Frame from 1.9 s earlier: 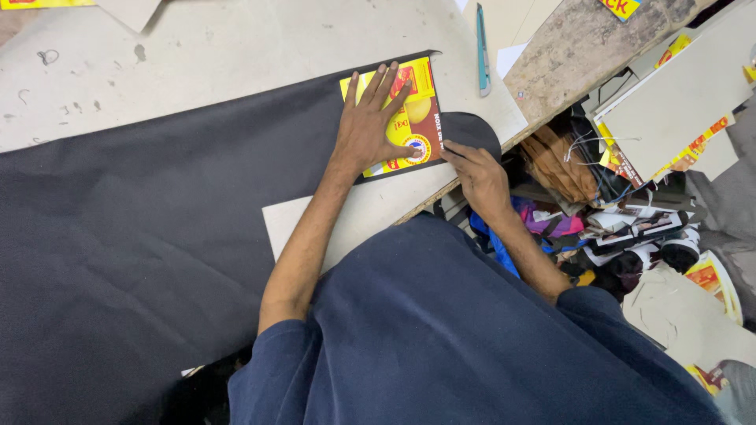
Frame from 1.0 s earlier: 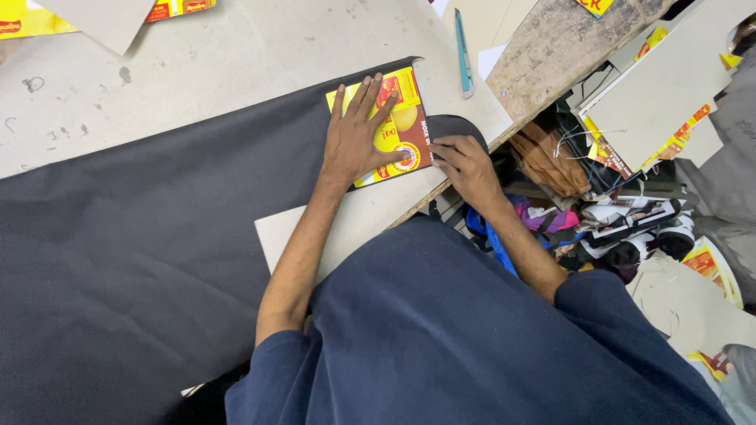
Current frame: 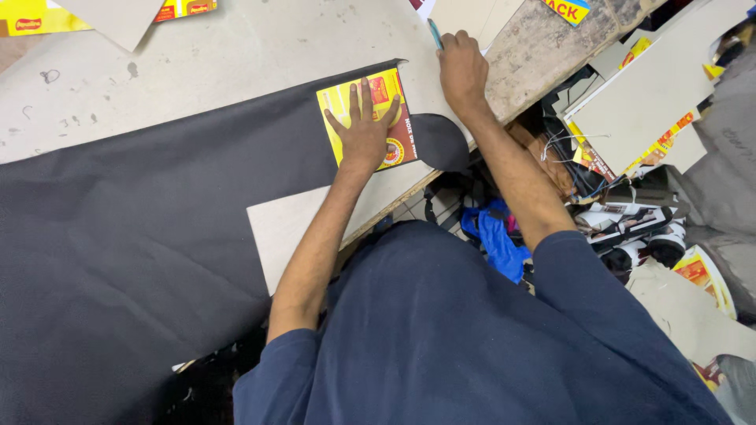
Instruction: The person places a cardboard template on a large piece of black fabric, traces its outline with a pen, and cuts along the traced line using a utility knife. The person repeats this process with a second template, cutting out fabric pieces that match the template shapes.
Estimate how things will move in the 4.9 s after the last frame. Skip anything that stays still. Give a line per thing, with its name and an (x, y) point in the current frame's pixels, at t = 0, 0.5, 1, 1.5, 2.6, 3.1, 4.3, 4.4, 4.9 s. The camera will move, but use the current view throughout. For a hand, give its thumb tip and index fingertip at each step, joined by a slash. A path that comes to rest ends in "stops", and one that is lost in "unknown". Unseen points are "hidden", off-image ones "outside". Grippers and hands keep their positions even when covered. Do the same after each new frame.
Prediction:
yellow printed cardboard template: (367, 120) (367, 120) (372, 124) (375, 123) (377, 120) (377, 127) (394, 119) stops
teal utility knife: (437, 38) (410, 89) (412, 90) (438, 181) (332, 80) hidden (328, 106) (331, 108) (369, 216)
left hand: (393, 149)/(398, 98) (401, 155)/(400, 97) (412, 159)/(405, 98) (418, 162)/(409, 99) (415, 149)/(399, 102) (413, 157)/(398, 111) (387, 119)/(384, 98) (386, 120)/(386, 100) (397, 105)/(398, 87)
right hand: (434, 47)/(445, 35) (409, 98)/(409, 74) (408, 100)/(409, 81) (442, 195)/(441, 177) (333, 79)/(323, 72) (361, 88)/(350, 78) (321, 109)/(321, 88) (325, 111)/(327, 91) (372, 221)/(366, 201)

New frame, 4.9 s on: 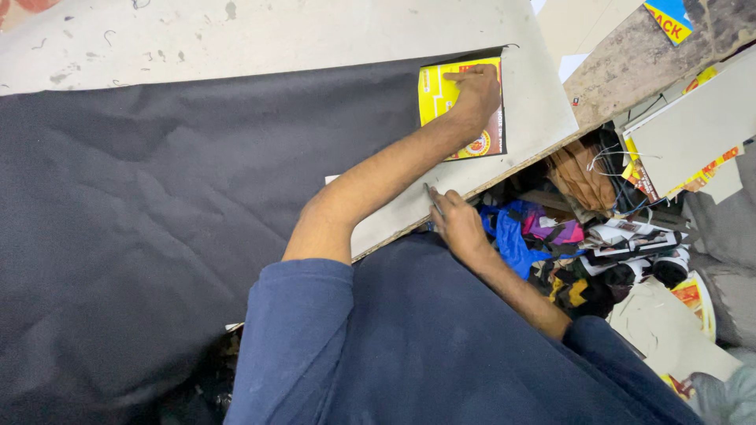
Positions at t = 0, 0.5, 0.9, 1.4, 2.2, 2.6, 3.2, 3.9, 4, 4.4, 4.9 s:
yellow printed cardboard template: (461, 110) (452, 104) (450, 105) (550, 74) (377, 109) stops
teal utility knife: (435, 202) (480, 101) (498, 91) (586, 75) (418, 103) (413, 101) (434, 123) (430, 120) stops
large black fabric sheet: (165, 213) (165, 213) (180, 216) (165, 261) stops
black fabric square: hidden hidden hidden (500, 79) (538, 83) stops
left hand: (472, 93)/(476, 76) (376, 121)/(373, 90) (379, 127)/(372, 72) (388, 133)/(386, 56) (321, 64)/(334, 23) (359, 173)/(372, 102) (352, 174)/(371, 104) (352, 172)/(372, 104) (352, 172)/(373, 105) (353, 173)/(374, 105) (351, 145)/(358, 97)
right hand: (434, 207)/(431, 186) (461, 127)/(500, 87) (470, 108)/(486, 97) (573, 77)/(597, 64) (410, 113)/(417, 71) (407, 111)/(411, 75) (418, 136)/(420, 102) (418, 135)/(417, 97) stops

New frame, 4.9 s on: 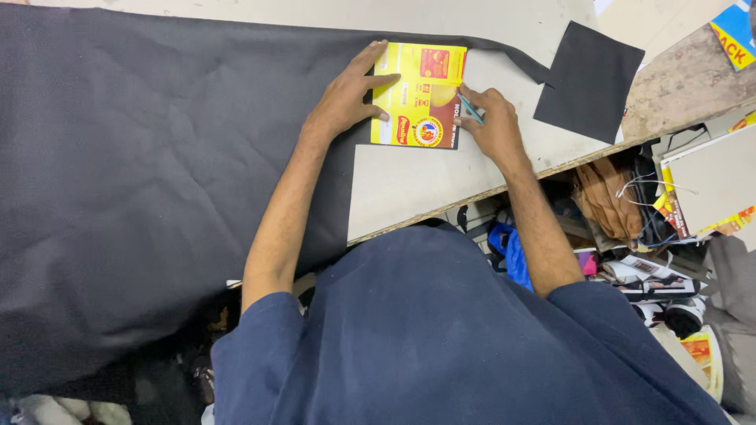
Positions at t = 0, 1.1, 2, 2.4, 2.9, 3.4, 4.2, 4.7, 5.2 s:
yellow printed cardboard template: (417, 96) (404, 92) (400, 92) (398, 90) (401, 94) (401, 95) (418, 92) (439, 103) (437, 102)
teal utility knife: (469, 109) (456, 104) (467, 95) (460, 17) (382, 35) (394, 78) (411, 144) (386, 64) (387, 180)
left hand: (384, 124)/(401, 76) (375, 97)/(369, 64) (426, 122)/(420, 61) (425, 119)/(427, 56) (413, 104)/(432, 54) (411, 114)/(430, 60) (435, 85)/(443, 57) (460, 102)/(454, 80) (427, 103)/(453, 56)
right hand: (455, 124)/(462, 83) (442, 121)/(449, 81) (466, 105)/(462, 78) (468, 31)/(459, 9) (391, 43)/(371, 33) (477, 53)/(453, 41) (399, 140)/(399, 122) (376, 64)/(384, 40) (381, 168)/(387, 149)

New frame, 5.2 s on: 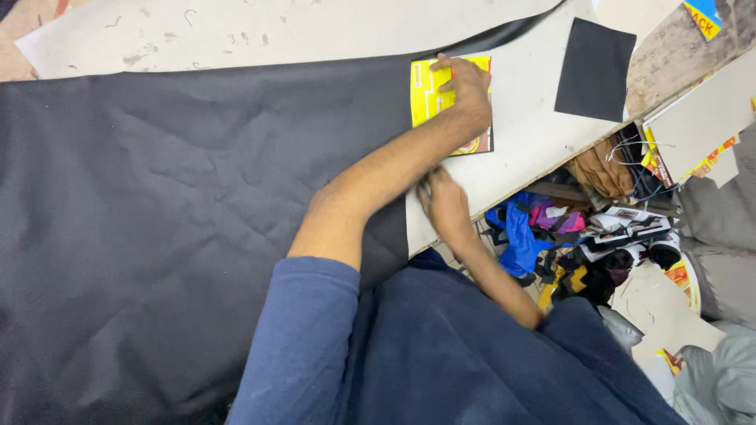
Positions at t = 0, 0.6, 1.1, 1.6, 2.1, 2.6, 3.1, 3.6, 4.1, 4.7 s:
yellow printed cardboard template: (451, 105) (448, 106) outside (304, 4) (292, 20) (294, 19) (295, 19) (294, 6) outside outside
teal utility knife: (426, 189) (518, 109) (495, 101) (656, 72) (642, 76) (660, 70) outside outside (485, 18) outside
black fabric square: (594, 70) (594, 70) (594, 70) (594, 70) (594, 70) (577, 84) outside (708, 3) stops
black fabric square: hidden (476, 136) (418, 109) (560, 87) (538, 101) (551, 96) (712, 5) stops
left hand: (442, 107)/(461, 60) (436, 116)/(473, 42) (324, 29)/(300, 14) (310, 53)/(285, 43) (304, 62)/(272, 53) (304, 60)/(277, 52) (307, 54)/(278, 48) (302, 45)/(281, 36) (299, 28)/(274, 26) (326, 29)/(308, 34)
right hand: (419, 179)/(421, 160) (488, 107)/(493, 106) (450, 120)/(459, 110) (587, 94)/(606, 82) (575, 100)/(595, 95) (595, 94)/(613, 77) outside (723, 17)/outside (433, 22)/(422, 27) outside

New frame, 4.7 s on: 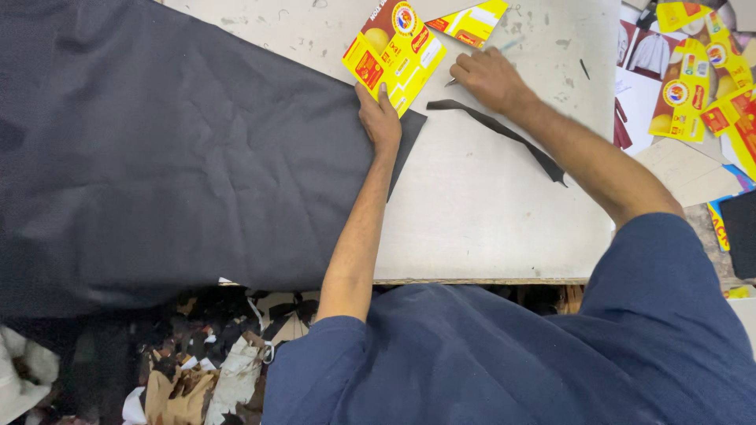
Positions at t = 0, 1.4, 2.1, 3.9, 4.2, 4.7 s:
teal utility knife: (482, 65) (561, 128) (595, 135) stops
large black fabric sheet: (195, 159) (195, 159) (177, 156) (117, 32) outside (232, 149)
left hand: (381, 78)/(367, 75) (288, 283)/(275, 285) (291, 263)/(292, 255) outside outside (140, 294)/(139, 289)
right hand: (457, 86)/(454, 83) (550, 131)/(563, 120) (351, 231)/(331, 230) outside (520, 20)/outside (463, 193)/(485, 164)

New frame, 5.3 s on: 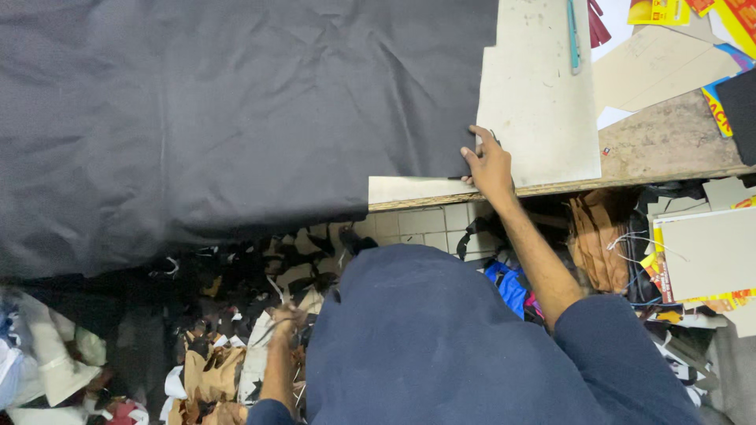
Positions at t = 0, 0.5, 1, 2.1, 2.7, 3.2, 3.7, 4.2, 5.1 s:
curved beige cardboard template: hidden hidden hidden hidden outside outside (500, 1) (409, 72) (422, 77)
left hand: (290, 289)/(294, 288) (336, 197)/(332, 182) (392, 93)/(385, 44) (452, 20)/outside (450, 24)/outside (451, 21)/outside (470, 37)/outside (391, 68)/(361, 30) (406, 71)/(388, 33)
right hand: (461, 151)/(470, 126) (396, 197)/(397, 159) (408, 123)/(397, 79) outside outside unknown

